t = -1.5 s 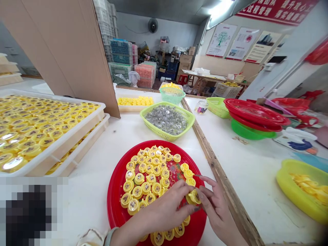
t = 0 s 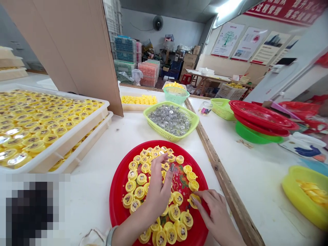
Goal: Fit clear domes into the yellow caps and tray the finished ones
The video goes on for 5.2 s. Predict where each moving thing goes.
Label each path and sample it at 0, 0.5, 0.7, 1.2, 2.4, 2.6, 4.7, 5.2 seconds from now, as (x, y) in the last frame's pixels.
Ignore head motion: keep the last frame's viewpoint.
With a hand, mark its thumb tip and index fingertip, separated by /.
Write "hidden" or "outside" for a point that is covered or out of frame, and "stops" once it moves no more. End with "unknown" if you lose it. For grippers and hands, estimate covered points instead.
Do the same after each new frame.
yellow cap: (194, 185) (194, 185) (195, 190) (183, 180) (183, 178) (186, 180) hidden hidden
left hand: (169, 167)/(169, 154) (168, 165)/(167, 155) (179, 178)/(183, 171) (186, 183)/(190, 177) (182, 175)/(185, 179) (183, 177)/(192, 179) (195, 212)/(202, 196) unknown
right hand: (196, 199)/(194, 197) (193, 183)/(199, 182) (194, 184)/(198, 185) (183, 174)/(188, 186) (192, 178)/(186, 172) (191, 176)/(189, 176) (194, 147)/(193, 145) (175, 132)/(176, 130)

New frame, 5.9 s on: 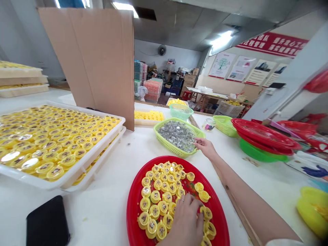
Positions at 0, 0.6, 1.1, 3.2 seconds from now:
yellow cap: (204, 196) (204, 197) (220, 219) outside
clear plastic dome: (196, 142) (232, 205) (235, 222) outside
left hand: (199, 216)/(204, 208) (203, 199)/(206, 195) (228, 227)/(220, 216) outside
right hand: (192, 141)/(192, 140) (235, 211)/(231, 201) (242, 230)/(238, 214) outside/(196, 239)

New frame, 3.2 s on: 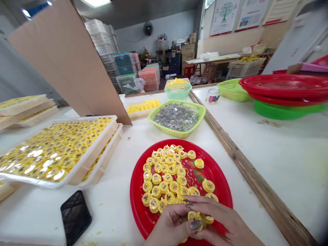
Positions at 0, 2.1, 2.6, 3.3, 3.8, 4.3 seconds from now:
yellow cap: (199, 163) (199, 163) (199, 163) (199, 163) (202, 165) (207, 188)
clear plastic dome: hidden hidden hidden (210, 126) (236, 175) (208, 186)
left hand: (201, 226)/(205, 217) (205, 181)/(207, 181) unknown
right hand: (199, 230)/(188, 210) (166, 140)/(165, 138) (120, 141)/(121, 138) (205, 127)/(205, 131) (243, 178)/(233, 175) (225, 205)/(221, 186)

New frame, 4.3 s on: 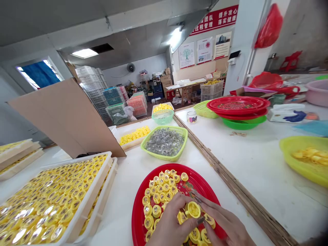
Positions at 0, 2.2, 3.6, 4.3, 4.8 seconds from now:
round red tray: (177, 210) (177, 210) (158, 235) hidden hidden
yellow cap: (194, 209) (182, 227) hidden hidden hidden
clear plastic dome: (194, 207) (182, 226) hidden hidden hidden
left hand: (201, 217)/(200, 207) (172, 238)/(165, 218) outside unknown
right hand: (209, 221)/(200, 204) (186, 220)/(183, 210) unknown

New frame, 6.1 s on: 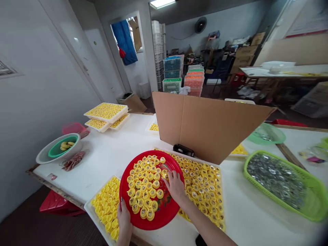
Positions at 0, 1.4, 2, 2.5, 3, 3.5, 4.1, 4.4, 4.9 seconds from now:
round red tray: (152, 189) (152, 184) (150, 185) (151, 182) (148, 180) (151, 182) (150, 181) (150, 181) (145, 181)
handful of domed yellow caps: hidden hidden (158, 172) (159, 166) (194, 164) hidden hidden hidden hidden
left hand: (124, 197)/(125, 194) (125, 179)/(127, 177) stops
right hand: (164, 178)/(166, 173) (153, 185)/(151, 169) (151, 179)/(150, 173) (155, 169)/(155, 164) (188, 161)/(189, 158) (174, 176)/(174, 164) (138, 203)/(136, 190) (138, 201)/(136, 189) (130, 202)/(129, 191)

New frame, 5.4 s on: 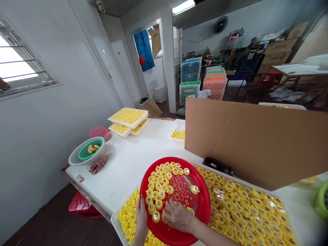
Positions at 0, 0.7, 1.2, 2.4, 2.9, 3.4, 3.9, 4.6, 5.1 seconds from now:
round red tray: (175, 200) (159, 197) (140, 201) (183, 217) (181, 222) (174, 211) (167, 214) (155, 203) (128, 202)
handful of domed yellow caps: (168, 214) (175, 180) (190, 214) hidden hidden hidden hidden hidden hidden
handful of domed yellow caps: hidden hidden hidden hidden (167, 219) (166, 208) (162, 204) (160, 183) (176, 195)
left hand: (143, 198)/(144, 195) (129, 199)/(130, 196) (109, 211)/(111, 206) (136, 223)/(137, 218) (135, 230)/(136, 223) (132, 216)/(133, 213) (128, 212)/(129, 209) (123, 203)/(125, 199) (97, 212)/(99, 207)
right hand: (165, 223)/(162, 211) (172, 183)/(172, 175) (184, 214)/(184, 209) (158, 230)/(150, 207) (158, 238)/(157, 214) (161, 215)/(160, 203) (161, 205)/(157, 198) (158, 187)/(158, 179) (172, 199)/(171, 192)

